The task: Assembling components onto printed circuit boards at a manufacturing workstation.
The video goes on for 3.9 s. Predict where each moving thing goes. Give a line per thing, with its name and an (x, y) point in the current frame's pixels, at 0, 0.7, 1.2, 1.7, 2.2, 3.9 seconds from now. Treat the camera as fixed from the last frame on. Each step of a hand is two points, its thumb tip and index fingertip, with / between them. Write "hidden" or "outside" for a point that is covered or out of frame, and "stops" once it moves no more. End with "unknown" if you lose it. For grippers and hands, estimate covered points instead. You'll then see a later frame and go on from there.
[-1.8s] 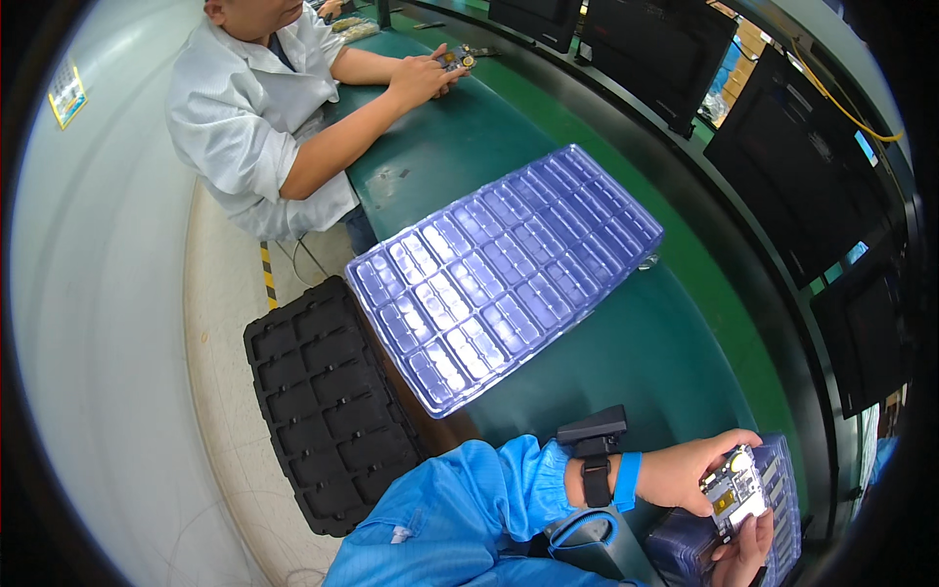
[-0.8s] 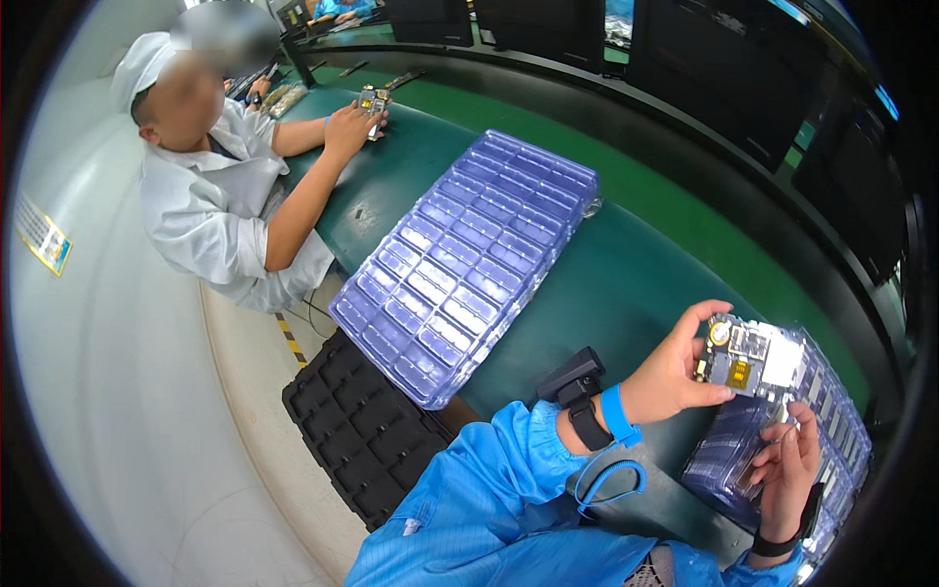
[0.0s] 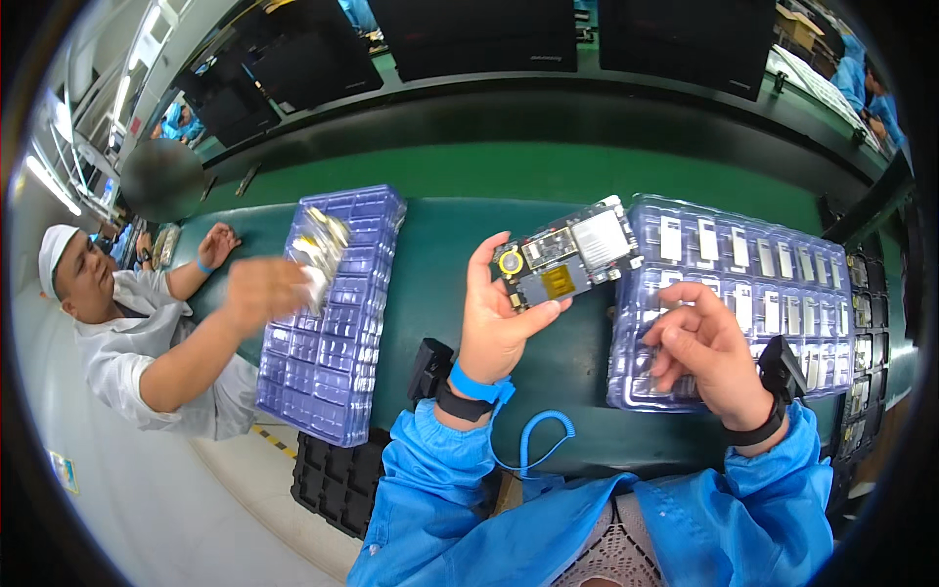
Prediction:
circuit board with yellow ring: (566, 255) (647, 317) (672, 298) (677, 272) (668, 269) (680, 259)
circuit board with yellow ring: hidden (432, 302) (430, 299) (559, 330) (576, 333) (422, 306)
left hand: (559, 306)/(509, 234) (525, 356)/(486, 278) (432, 304)/(409, 290) (566, 350)/(551, 318) (592, 357)/(574, 321) (451, 315)/(432, 293)
right hand: (670, 330)/(664, 296) (707, 309)/(696, 310) (733, 295)/(721, 294) (732, 291)/(725, 282) (723, 285)/(717, 276) (731, 280)/(721, 267)

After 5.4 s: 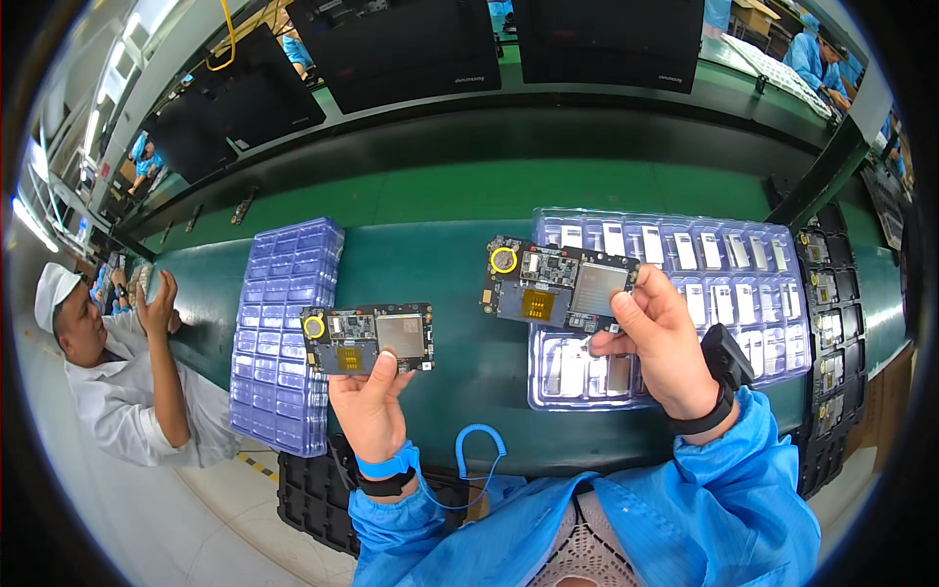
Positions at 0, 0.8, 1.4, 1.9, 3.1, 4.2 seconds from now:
circuit board with yellow ring: (560, 286) (564, 285) (573, 277) (575, 281) (565, 285) (616, 279)
circuit board with yellow ring: (368, 339) (383, 343) (343, 316) (281, 304) (274, 320) (274, 320)
left hand: (386, 355)/(362, 333) (407, 358)/(385, 333) (354, 331)/(344, 314) (281, 303)/(284, 300) (326, 315)/(296, 294) (605, 326)/(543, 266)
right hand: (619, 292)/(609, 288) (624, 291)/(615, 278) (626, 281)/(616, 276) (633, 284)/(623, 278) (627, 288)/(613, 287) (781, 297)/(781, 290)

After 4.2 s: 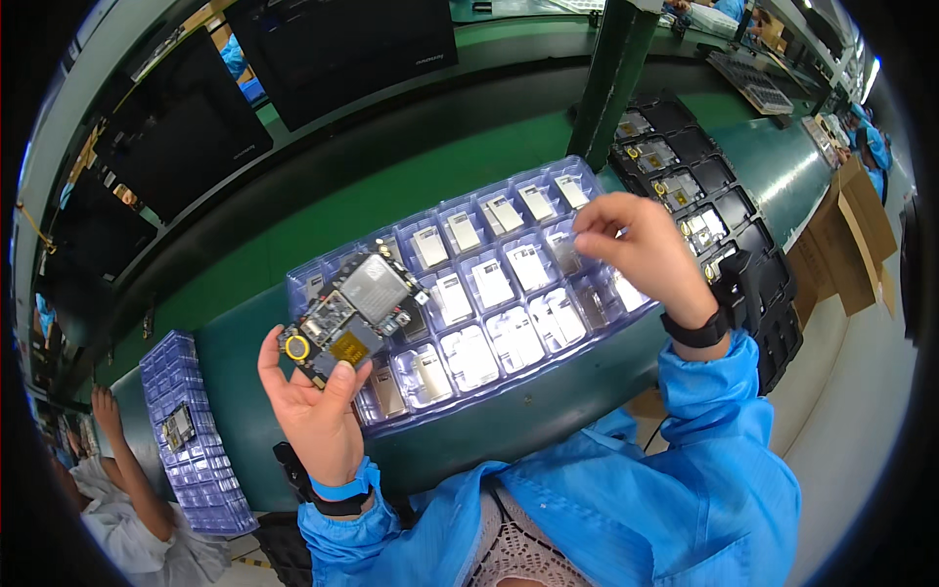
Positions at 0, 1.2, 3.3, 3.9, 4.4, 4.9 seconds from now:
circuit board with yellow ring: (349, 313) (438, 338) (444, 338) (446, 328) (450, 341) (449, 344)
small metal shield cover: (565, 251) (453, 315) (449, 324) (440, 331) (444, 342) (442, 348)
left hand: (343, 364)/(282, 329) (454, 370)/(398, 317) (463, 365)/(403, 316) (427, 357)/(393, 336) (424, 361)/(388, 342) (421, 364)/(387, 348)
right hand: (582, 241)/(582, 231) (478, 311)/(469, 298) (464, 308)/(465, 299) (460, 333)/(469, 316) (462, 331)/(484, 288) (469, 336)/(474, 298)

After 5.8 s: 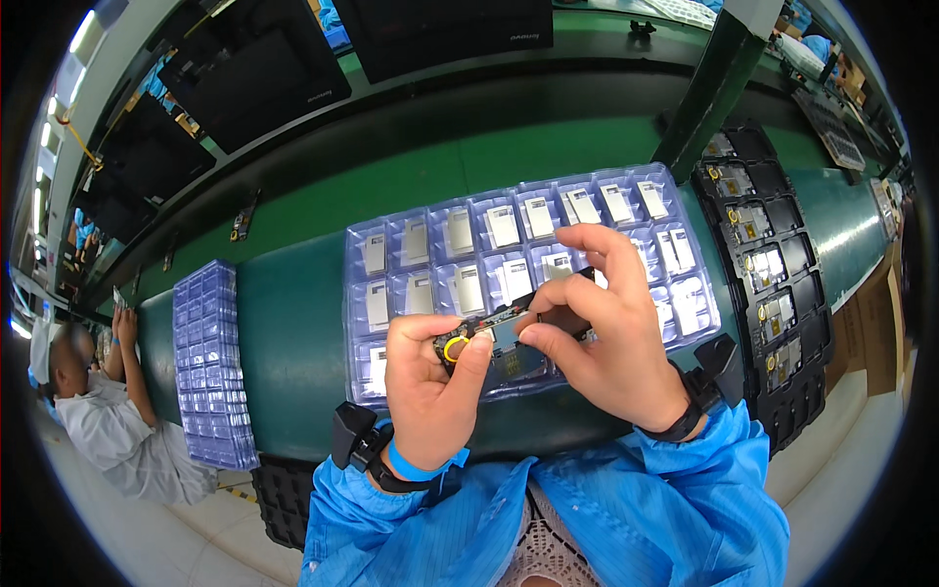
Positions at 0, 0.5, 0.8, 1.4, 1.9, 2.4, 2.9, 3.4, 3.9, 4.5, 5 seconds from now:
circuit board with yellow ring: (515, 327) (512, 320) (515, 325) (514, 324) (513, 326) (533, 322) (826, 343) (803, 337) (814, 349) (801, 337) (802, 331)
circuit board with yellow ring: (244, 217) (244, 217) (244, 217) (244, 217) (244, 217) (244, 217) (244, 217) (244, 217) (287, 163) (319, 175) (324, 134)
left hand: (483, 342)/(450, 319) (485, 344)/(456, 319) (484, 340)/(454, 314) (484, 337)/(451, 313) (486, 339)/(454, 313) (453, 339)/(426, 289) (265, 261)/(251, 237) (271, 234)/(265, 230) (300, 222)/(284, 220) (278, 196)/(249, 198) (235, 195)/(211, 191)
right hand: (547, 328)/(555, 310) (539, 330)/(554, 321) (540, 317)/(555, 308) (531, 319)/(544, 289) (529, 321)/(545, 291) (589, 315)/(605, 257) (850, 322)/(850, 317) (816, 327)/(825, 321) (831, 326)/(828, 326) (817, 327)/(820, 324) (816, 316)/(832, 321)

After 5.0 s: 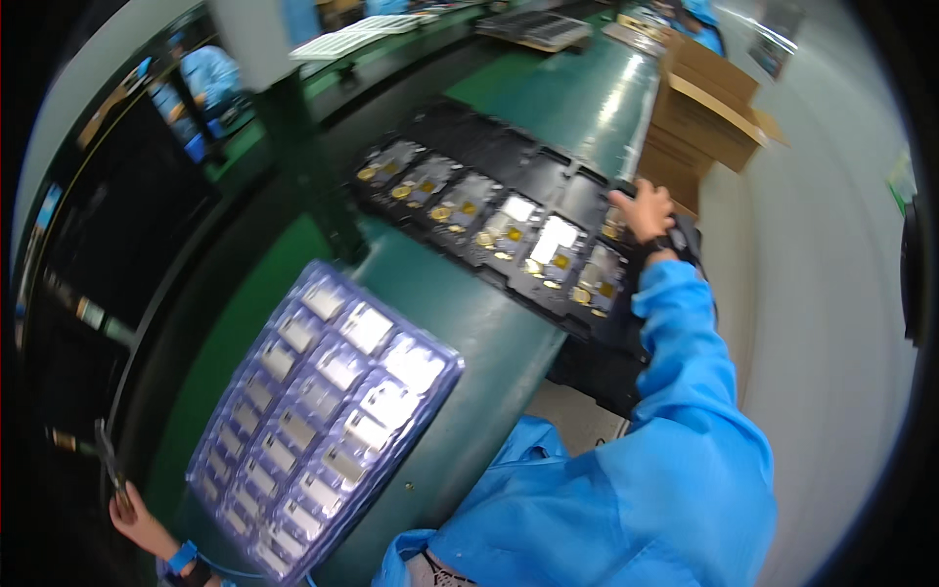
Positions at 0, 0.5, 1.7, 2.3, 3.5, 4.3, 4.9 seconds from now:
circuit board with yellow ring: (616, 219) (613, 238) stops
circuit board with yellow ring: (111, 462) (301, 470) (287, 465) (288, 464) (295, 467) (304, 480) (303, 478)
small metal shield cover: hidden hidden (308, 316) (299, 321) (298, 317) (275, 480) (278, 485)
left hand: (125, 483)/(112, 489) (314, 528)/(232, 518) (295, 513)/(231, 483) (293, 510)/(233, 478) (301, 512)/(237, 482) (309, 511)/(251, 487) (311, 508)/(253, 485)
right hand: (615, 199)/(637, 185) (344, 448)/(321, 413) (322, 314)/(318, 293) (301, 321)/(311, 299) (303, 320)/(318, 300) (287, 469)/(279, 455) (284, 470)/(282, 458)

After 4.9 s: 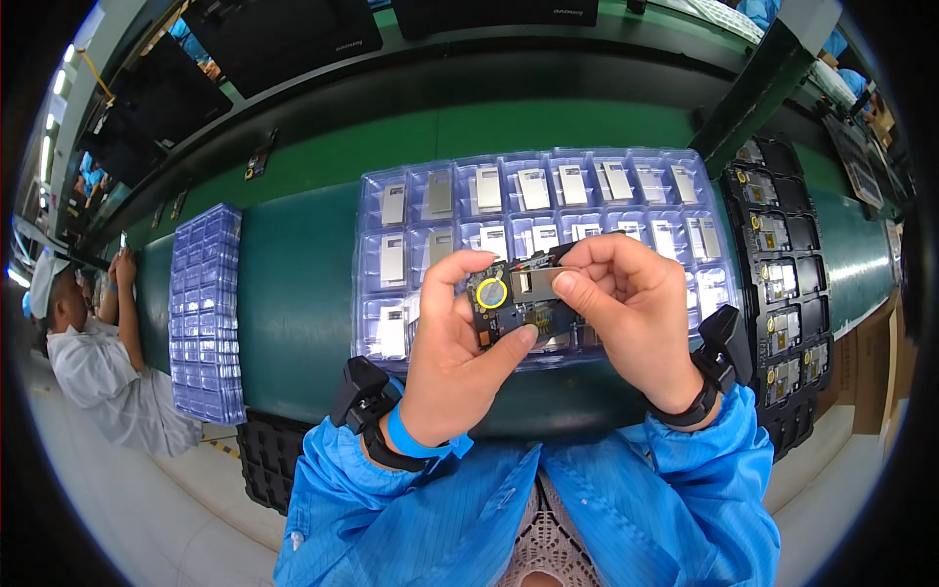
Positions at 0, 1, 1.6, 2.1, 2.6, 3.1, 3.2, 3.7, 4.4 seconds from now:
circuit board with yellow ring: (528, 296) (542, 291) (546, 295) (546, 293) (551, 293) (556, 303) (555, 300) (551, 310) (533, 303)
small metal shield cover: (537, 285) (536, 293) (543, 292) (546, 293) (546, 297) (546, 304) (546, 303) (541, 312) (526, 304)
left hand: (531, 334)/(489, 257) (516, 314)/(487, 270) (527, 323)/(502, 268) (528, 317)/(507, 268) (521, 309)/(496, 276) (520, 314)/(491, 286) (520, 315)/(492, 288) (518, 316)/(490, 290) (511, 319)/(474, 280)
right hand: (560, 277)/(565, 265) (561, 289)/(569, 280) (567, 286)/(570, 277) (572, 286)/(575, 273) (568, 290)/(576, 279) (566, 299)/(596, 271) (576, 286)/(607, 256) (560, 306)/(579, 275) (560, 300)/(579, 248)

